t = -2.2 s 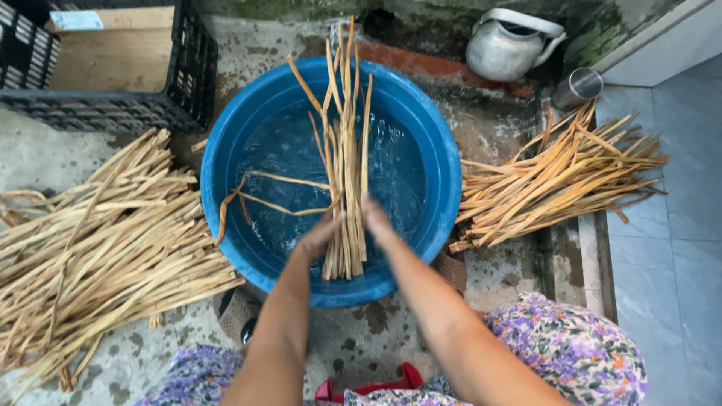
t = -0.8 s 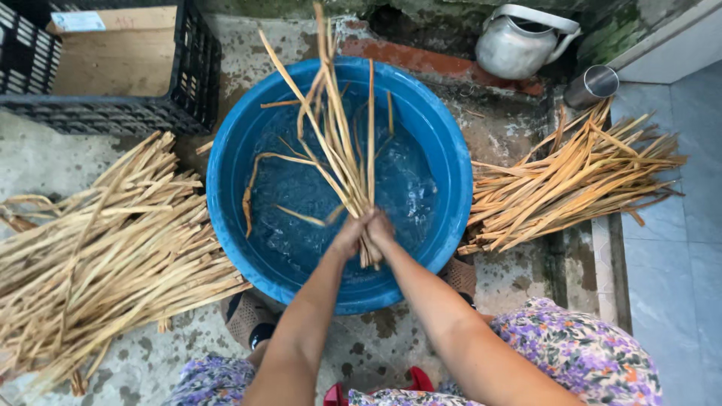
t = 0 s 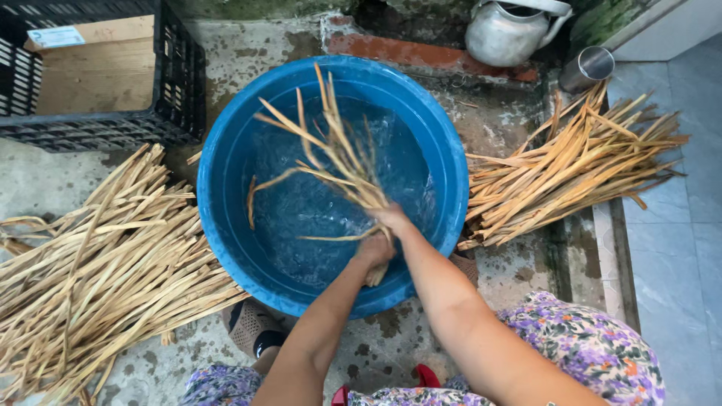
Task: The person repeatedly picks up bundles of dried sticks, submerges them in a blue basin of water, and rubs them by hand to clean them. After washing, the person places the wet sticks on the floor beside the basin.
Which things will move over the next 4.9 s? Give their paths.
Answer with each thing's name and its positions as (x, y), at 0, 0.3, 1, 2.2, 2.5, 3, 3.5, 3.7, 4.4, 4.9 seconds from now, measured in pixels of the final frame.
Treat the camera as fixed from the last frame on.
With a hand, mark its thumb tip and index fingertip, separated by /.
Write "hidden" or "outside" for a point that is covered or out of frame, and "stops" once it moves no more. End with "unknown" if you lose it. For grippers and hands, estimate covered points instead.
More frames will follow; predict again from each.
bundle of tan dried sticks: (359, 186) (361, 182) (312, 186) (357, 220) (345, 223) (350, 225) (342, 274) (355, 269) (345, 248) (359, 218)
left hand: (395, 249)/(390, 237) (328, 193)/(349, 197) (299, 171)/(315, 166) (325, 184)/(358, 193) (334, 178)/(358, 179) (337, 183)/(355, 186) (401, 254)/(397, 250) (378, 221)/(386, 225) (334, 178)/(356, 178) (369, 144)/(367, 150)
right hand: (362, 210)/(371, 204) (352, 207)/(365, 192) (310, 204)/(316, 185) (341, 200)/(350, 183) (337, 186)/(342, 178) (343, 189)/(351, 186) (364, 213)/(369, 210) (387, 204)/(388, 205) (338, 189)/(343, 176) (383, 181)/(365, 174)

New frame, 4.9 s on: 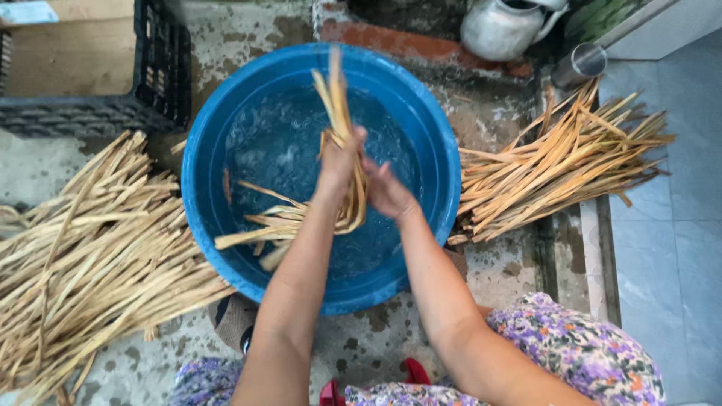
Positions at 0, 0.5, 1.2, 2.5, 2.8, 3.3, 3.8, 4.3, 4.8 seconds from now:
bundle of tan dried sticks: (350, 209) (364, 174) (347, 158) (333, 147) (328, 167) (318, 161) (301, 156) (290, 164) (294, 166)
left hand: (361, 132)/(358, 138) (319, 171)/(317, 177) (341, 171)/(357, 174) (344, 192)/(347, 194) (362, 231)/(364, 235) (339, 215)/(338, 216) (323, 193)/(340, 186) (319, 197)/(322, 201) (329, 203)/(331, 203)
right hand: (375, 171)/(356, 163) (390, 168)/(377, 175) (352, 173)/(351, 171) (365, 191)/(366, 189) (347, 234)/(350, 234) (367, 201)/(359, 193) (324, 200)/(330, 192) (320, 221)/(315, 203) (318, 235)/(313, 208)

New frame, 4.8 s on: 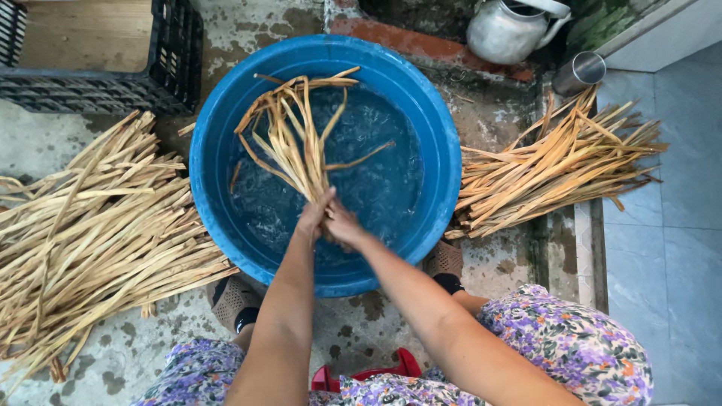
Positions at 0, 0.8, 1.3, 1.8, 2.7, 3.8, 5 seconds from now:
bundle of tan dried sticks: (300, 152) (312, 163) (236, 83) (305, 152) (332, 161) (337, 163) (344, 121)
left hand: (332, 191)/(333, 192) (331, 217)/(328, 219) (236, 109)/(245, 106) (337, 194)/(342, 198) (307, 174)/(291, 176) (364, 231)/(360, 235) (232, 119)/(231, 121)
right hand: (320, 222)/(316, 195) (355, 218)/(360, 214) (454, 93)/(442, 100) (325, 203)/(335, 186) (359, 217)/(362, 212) (346, 209)/(348, 208) (399, 169)/(398, 159)

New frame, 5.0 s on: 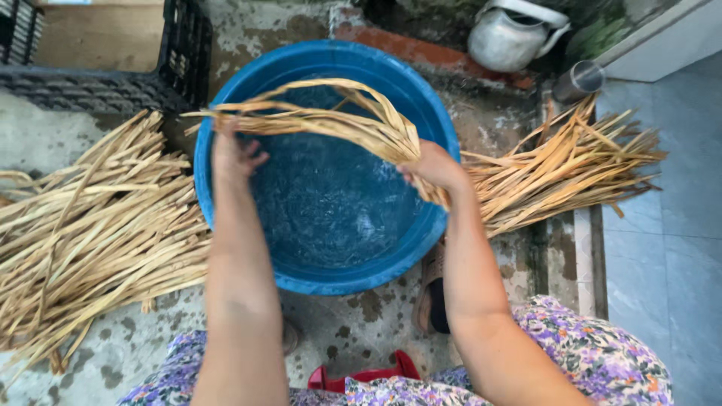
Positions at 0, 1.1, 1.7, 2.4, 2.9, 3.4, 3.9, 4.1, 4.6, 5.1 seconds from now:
bundle of tan dried sticks: (344, 122) (324, 181) (338, 139) (301, 177) (410, 86) (492, 105) (685, 157) (594, 169) (575, 183) hidden
left hand: (234, 120)/(233, 123) (268, 143)/(267, 143) (296, 183)/(301, 185) (295, 155)/(294, 149) (216, 74)/(216, 92) (240, 126)/(220, 98) (226, 133)/(206, 107) (226, 135)/(208, 111) (170, 136)/(151, 117) unknown
right hand: (398, 168)/(398, 159) (369, 214)/(363, 191) (346, 215)/(345, 203) (345, 235)/(338, 225) (497, 111)/(504, 111) (609, 126)/(610, 129) (607, 147)/(609, 145) (519, 178)/(522, 176) (500, 199)/(503, 220) (493, 89)/(482, 78)

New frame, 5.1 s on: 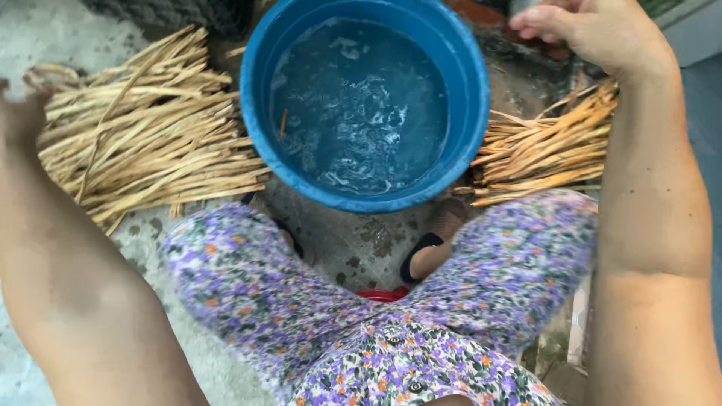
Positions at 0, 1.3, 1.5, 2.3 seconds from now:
bundle of pale dried sticks: hidden (161, 186) (149, 200) (95, 147)
right hand: (526, 25)/(518, 20) (379, 143)/(375, 143) (383, 143)/(378, 143) (377, 127)/(370, 125)

